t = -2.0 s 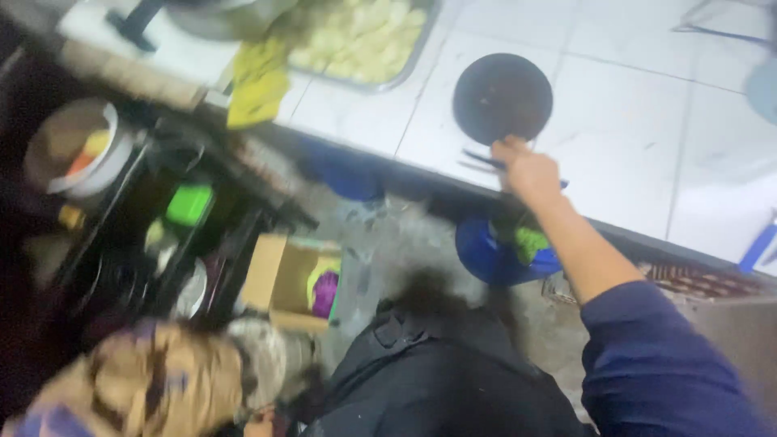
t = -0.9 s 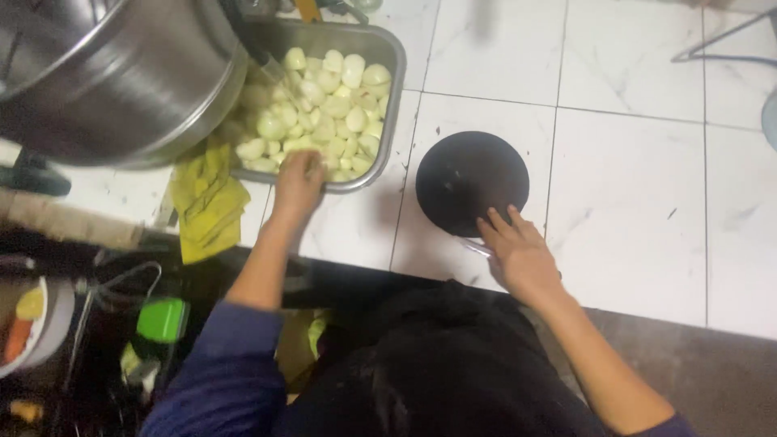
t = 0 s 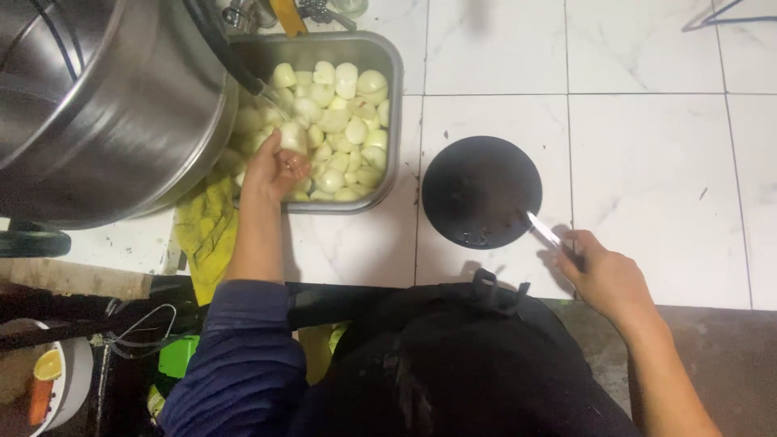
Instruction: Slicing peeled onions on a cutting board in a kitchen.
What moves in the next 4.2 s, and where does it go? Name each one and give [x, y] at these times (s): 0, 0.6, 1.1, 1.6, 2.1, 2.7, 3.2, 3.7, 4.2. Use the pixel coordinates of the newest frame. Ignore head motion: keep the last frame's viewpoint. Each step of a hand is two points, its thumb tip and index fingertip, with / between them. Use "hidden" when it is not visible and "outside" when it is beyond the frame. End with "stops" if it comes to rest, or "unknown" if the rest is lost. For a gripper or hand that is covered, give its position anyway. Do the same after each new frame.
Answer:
small dark-handled knife: [559, 243] [586, 226] [520, 190] [517, 185] [513, 181] [507, 182] [510, 193] [502, 192] [513, 179]
peeled onion: [293, 138] [486, 177] [497, 173] [495, 173] [494, 173] [491, 162] stops
left hand: [280, 132]/[288, 137] [482, 178]/[477, 160] [487, 183]/[495, 158] [479, 181]/[496, 161] [489, 177]/[493, 158] [488, 171]/[489, 153] [486, 174]/[487, 155] [482, 180]/[485, 157] [476, 180]/[477, 156]
right hand: [556, 258]/[570, 237] [589, 244]/[586, 209] [530, 225]/[521, 186] [526, 218]/[513, 184] [523, 212]/[512, 176] [520, 210]/[506, 178] [521, 239]/[514, 185] [511, 229]/[506, 190] [515, 218]/[511, 177]

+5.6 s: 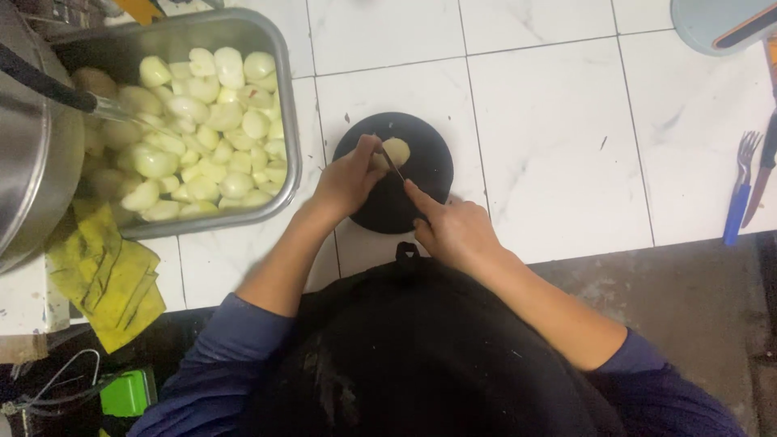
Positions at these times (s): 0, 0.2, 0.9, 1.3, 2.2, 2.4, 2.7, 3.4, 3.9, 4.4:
small dark-handled knife: [403, 181] [404, 179] [416, 177] [406, 177] [396, 180] [390, 172] [384, 171] [409, 170] [411, 167] [442, 172]
peeled onion: [392, 153] [392, 152] [417, 144] [417, 144] [417, 144] [417, 144] [417, 144] [419, 139] [470, 125] [470, 125]
left hand: [381, 171]/[374, 146] [380, 171]/[374, 147] [384, 167]/[377, 151] [383, 166]/[382, 159] [369, 168]/[363, 162] [366, 167]/[366, 164] [364, 163]/[364, 160] [266, 152]/[259, 141] [254, 171]/[239, 151] [341, 155]/[326, 130]
right hand: [419, 225]/[408, 181] [420, 227]/[408, 183] [426, 216]/[418, 175] [426, 222]/[412, 178] [421, 223]/[401, 179] [416, 218]/[398, 175] [412, 215]/[393, 174] [431, 203]/[417, 170] [437, 204]/[425, 167] [448, 197]/[448, 158]

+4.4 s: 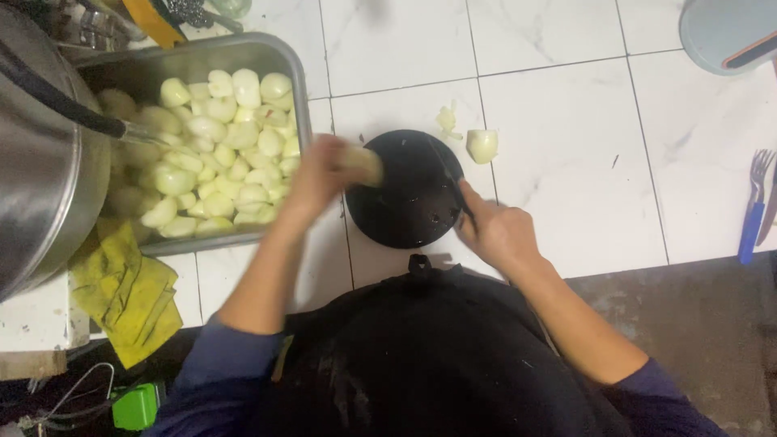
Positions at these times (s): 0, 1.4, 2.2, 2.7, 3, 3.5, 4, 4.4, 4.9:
small dark-handled knife: [458, 191] [449, 189] [439, 181] [429, 176] [426, 173] [424, 180] [420, 201] [414, 203] [409, 200]
peeled onion: [361, 166] [399, 176] [404, 175] [404, 177] [406, 171] [408, 172] [411, 178] [409, 179] [405, 168]
left hand: [357, 173]/[343, 148] [388, 189]/[389, 155] [401, 173]/[414, 159] [405, 175]/[407, 160] [404, 174]/[408, 156] [404, 173]/[404, 158] [400, 171]/[399, 159] [396, 171]/[395, 160] [396, 182]/[390, 169]
right hand: [464, 215]/[464, 177] [465, 226]/[457, 188] [454, 217]/[442, 181] [444, 215]/[433, 176] [440, 213]/[433, 176] [441, 218]/[432, 180] [432, 232]/[423, 192] [431, 232]/[419, 194] [424, 237]/[413, 197]

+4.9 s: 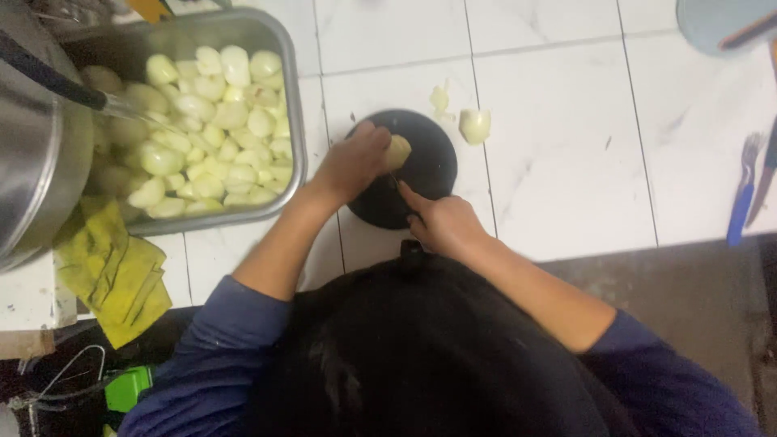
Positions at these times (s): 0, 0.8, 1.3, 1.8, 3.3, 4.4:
small dark-handled knife: [398, 183] [425, 179] [425, 179] [420, 177] [411, 189] [406, 183]
peeled onion: [395, 152] [411, 143] [394, 159] [398, 158] [394, 159] [390, 154]
right hand: [413, 221]/[402, 180] [437, 216]/[432, 178] [440, 217]/[431, 180] [438, 219]/[423, 179] [430, 228]/[415, 185] [426, 229]/[411, 185]

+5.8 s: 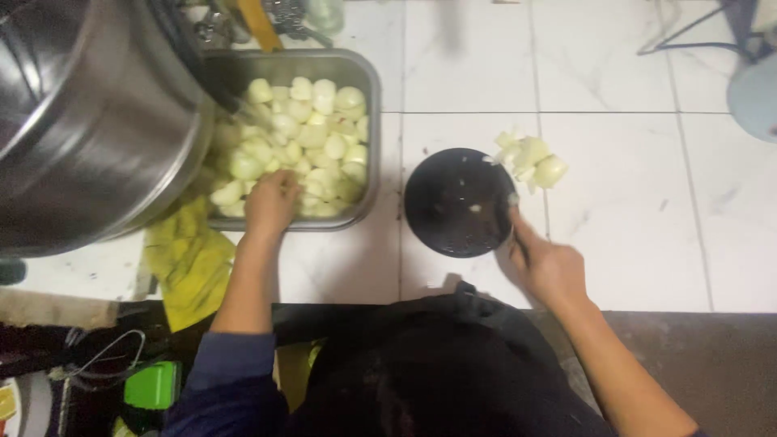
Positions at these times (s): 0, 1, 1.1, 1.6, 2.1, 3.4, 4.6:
small dark-handled knife: [512, 206] [518, 233] [511, 225] [504, 220] [489, 211] [472, 199] [473, 211]
peeled onion: hidden [281, 164] [307, 159] [463, 193] [467, 196] [464, 187] [463, 187]
left hand: [300, 186]/[291, 174] [291, 157]/[283, 148] [325, 167]/[311, 148] [456, 202]/[461, 177] [462, 198]/[474, 188] [458, 185]/[460, 178] [450, 196]/[454, 180]
right hand: [511, 246]/[511, 210] [519, 269]/[532, 230] [515, 265]/[526, 225] [506, 257]/[511, 224] [496, 250]/[494, 215] [479, 239]/[477, 203] [483, 255]/[479, 216]

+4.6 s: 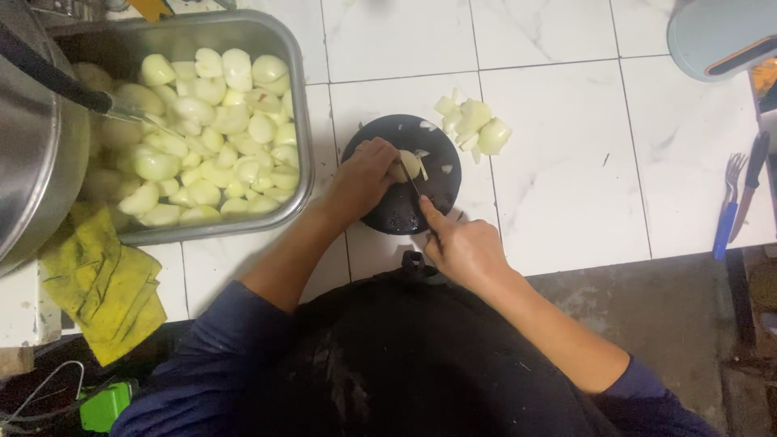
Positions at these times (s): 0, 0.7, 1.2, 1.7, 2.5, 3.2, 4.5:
small dark-handled knife: [416, 192] [402, 181] [418, 199] [409, 190] [416, 183] [404, 175] [395, 200]
left hand: [392, 176]/[394, 158] [392, 178]/[392, 159] [390, 177]/[387, 159] [387, 173]/[386, 159] [389, 170]/[387, 156] [387, 167]/[386, 154] [359, 182]/[367, 162]
right hand: [431, 238]/[423, 197] [413, 220]/[405, 181] [429, 245]/[429, 202] [419, 232]/[414, 191] [425, 230]/[422, 189] [421, 216]/[411, 175] [405, 241]/[406, 181]

